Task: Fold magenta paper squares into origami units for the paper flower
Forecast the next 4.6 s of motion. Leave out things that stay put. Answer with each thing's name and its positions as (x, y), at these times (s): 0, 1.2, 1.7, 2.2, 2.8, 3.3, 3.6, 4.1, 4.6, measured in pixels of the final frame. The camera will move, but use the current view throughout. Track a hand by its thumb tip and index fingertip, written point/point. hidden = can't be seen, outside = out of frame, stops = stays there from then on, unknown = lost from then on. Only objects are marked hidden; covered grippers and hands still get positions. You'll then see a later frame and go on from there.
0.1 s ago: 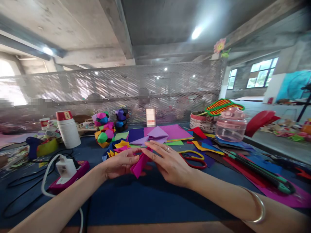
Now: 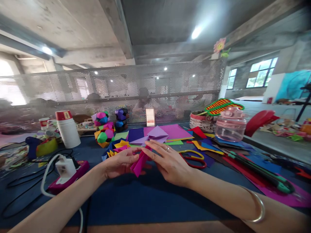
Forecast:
magenta paper square: (139, 164) (142, 164) (150, 172) (150, 171) (149, 173) (147, 170) (148, 171) (149, 172) (150, 173)
left hand: (140, 157)/(148, 150) (145, 171)/(147, 158) (141, 174)/(147, 155) (149, 181)/(153, 187) (146, 189)/(153, 188) (147, 186)/(155, 183) (146, 193)/(157, 189) (150, 196)/(161, 200) (147, 193)/(159, 197)
right hand: (158, 160)/(143, 150) (154, 167)/(149, 168) (163, 171)/(155, 178) (161, 185)/(159, 182) (154, 175)/(161, 177) (155, 175)/(160, 177) (155, 176)/(161, 178) (154, 180)/(157, 174) (163, 170)/(158, 172)

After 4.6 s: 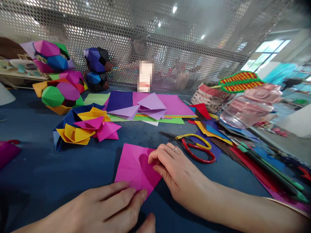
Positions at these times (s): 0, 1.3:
magenta paper square: (139, 170) (146, 172)
left hand: (132, 223)/(151, 216) (137, 175)/(133, 184)
right hand: (159, 163)/(151, 167) (164, 204)/(141, 210)

